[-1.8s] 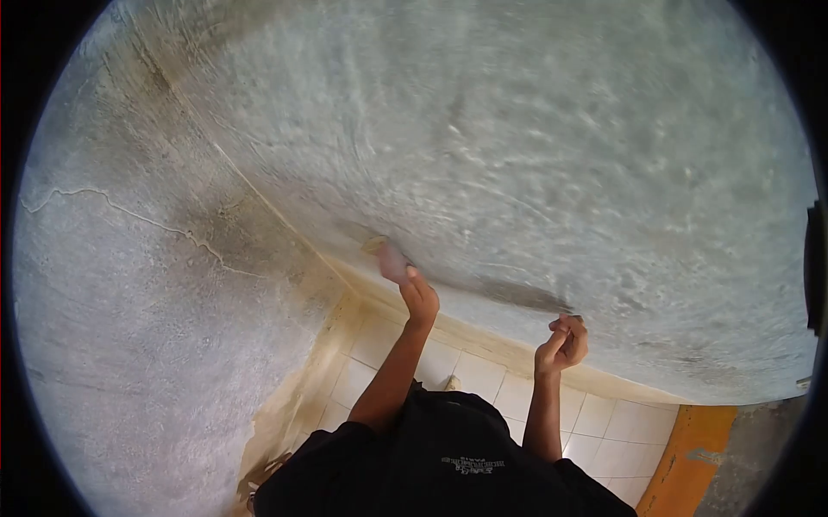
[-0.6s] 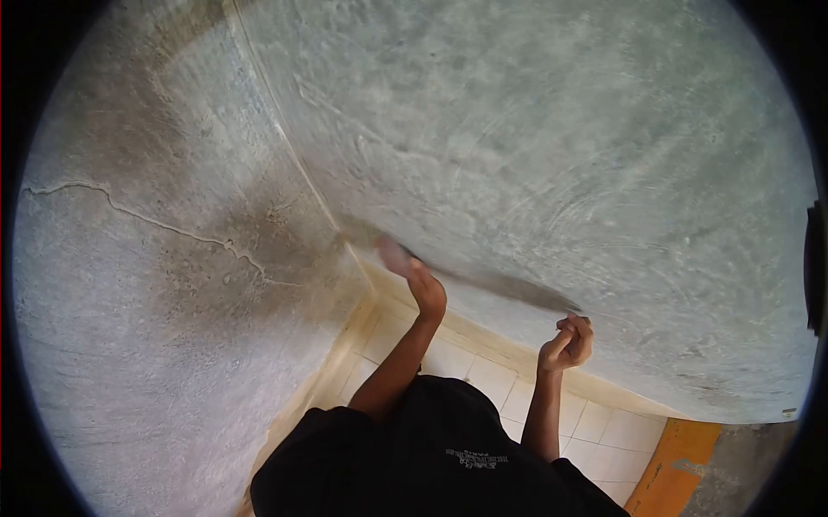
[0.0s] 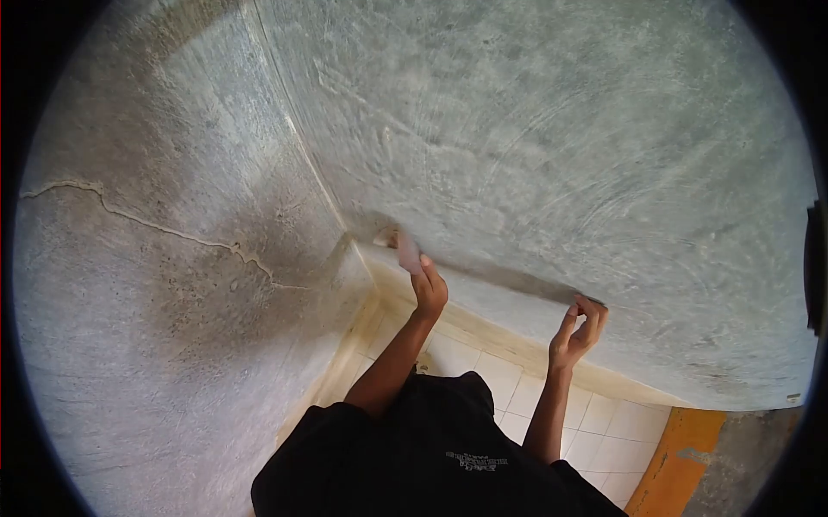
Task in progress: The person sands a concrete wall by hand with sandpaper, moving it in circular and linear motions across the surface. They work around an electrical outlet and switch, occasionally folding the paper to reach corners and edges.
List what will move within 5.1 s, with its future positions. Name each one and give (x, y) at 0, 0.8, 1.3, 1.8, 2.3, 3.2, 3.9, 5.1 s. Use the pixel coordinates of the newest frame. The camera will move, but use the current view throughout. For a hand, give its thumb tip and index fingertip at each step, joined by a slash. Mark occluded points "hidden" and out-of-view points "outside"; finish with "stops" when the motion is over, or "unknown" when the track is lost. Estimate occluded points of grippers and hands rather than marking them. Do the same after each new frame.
folded sandpaper sheet: (406, 251) (371, 245) (368, 244) (363, 240) (348, 230) (363, 226) (380, 222) (360, 200)
left hand: (415, 253)/(398, 235) (395, 248)/(387, 241) (387, 247)/(380, 239) (378, 244)/(379, 237) (369, 232)/(376, 226) (388, 230)/(374, 218) (402, 226)/(367, 204) (401, 215)/(382, 196)

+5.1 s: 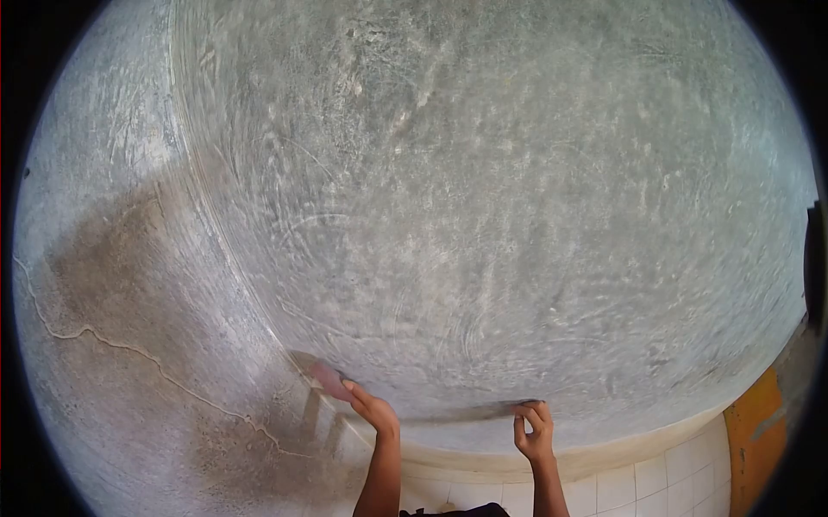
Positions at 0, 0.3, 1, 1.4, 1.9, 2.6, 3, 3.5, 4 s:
folded sandpaper sheet: (330, 380) (343, 360) (446, 118) (519, 9) outside hidden hidden hidden hidden
left hand: (358, 385)/(346, 375) (368, 367)/(352, 351) (498, 192)/(479, 126) (569, 97)/(565, 47) (650, 19)/outside unknown
right hand: (521, 415)/(515, 412) (520, 416)/(515, 411) (533, 419)/(529, 412) (573, 409)/(570, 402) (606, 390)/(601, 384) (664, 330)/(669, 318) (670, 321)/(673, 310) (668, 322)/(675, 311) (661, 315)/(667, 305)

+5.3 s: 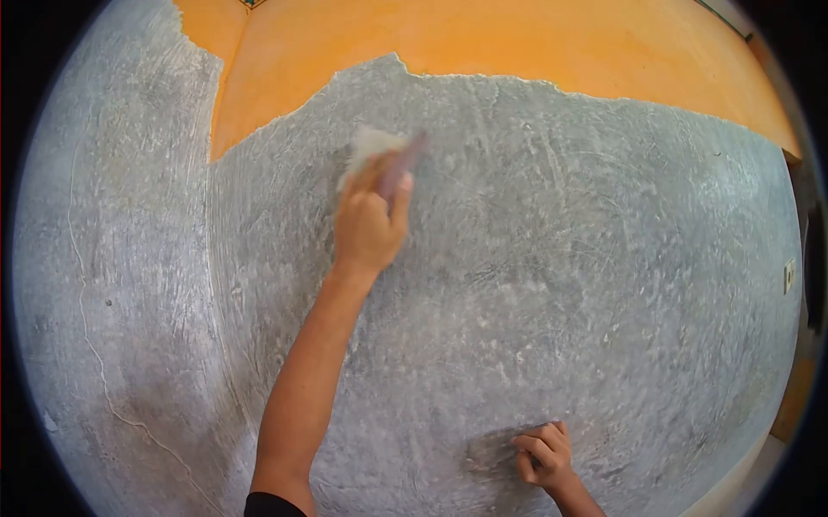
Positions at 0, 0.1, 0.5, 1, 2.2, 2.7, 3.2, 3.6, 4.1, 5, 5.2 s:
folded sandpaper sheet: (382, 159) (378, 159) (356, 179) (378, 258) (413, 470) outside outside outside outside outside outside
left hand: (409, 183)/(404, 160) (410, 185)/(403, 159) (393, 204)/(386, 178) (414, 300)/(415, 266) (436, 490)/(429, 466) outside outside outside outside outside outside
right hand: (525, 450)/(517, 442) (524, 450)/(516, 442) (525, 451)/(516, 443) (531, 456)/(522, 449) outside/(575, 471) (545, 515)/(567, 482) outside/(564, 486) outside/(564, 485) unknown

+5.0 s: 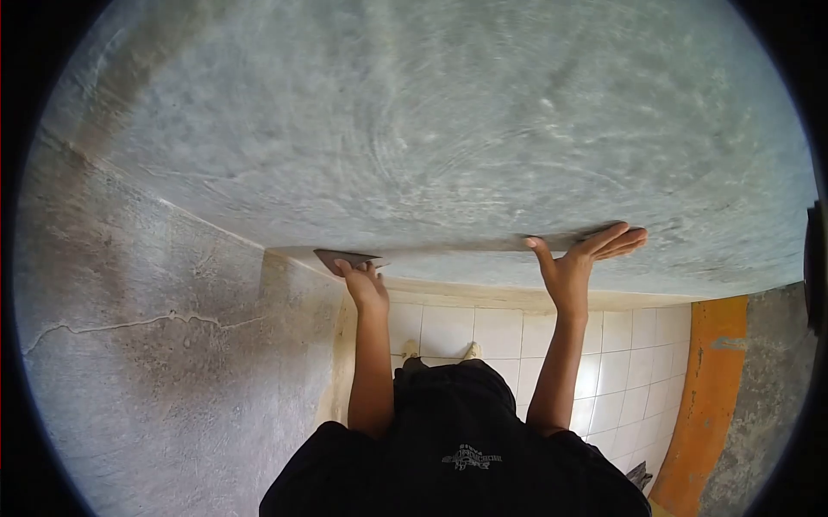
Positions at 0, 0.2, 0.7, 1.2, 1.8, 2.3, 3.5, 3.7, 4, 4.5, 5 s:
folded sandpaper sheet: (344, 261) (327, 264) (319, 260) (306, 251) (285, 256) (286, 259) (277, 244) (293, 241) (276, 244) (303, 245) (309, 249)
left hand: (333, 261)/(349, 256) (319, 260)/(334, 257) (312, 260)/(330, 250) (296, 259)/(319, 248) (282, 249)/(300, 240) (283, 251)/(300, 240) (288, 240)/(299, 235) (305, 245)/(300, 237) (286, 239)/(296, 235) (304, 245)/(311, 237) (314, 248)/(318, 244)
right hand: (524, 240)/(628, 225) (526, 242)/(628, 226) (505, 241)/(602, 230) unknown

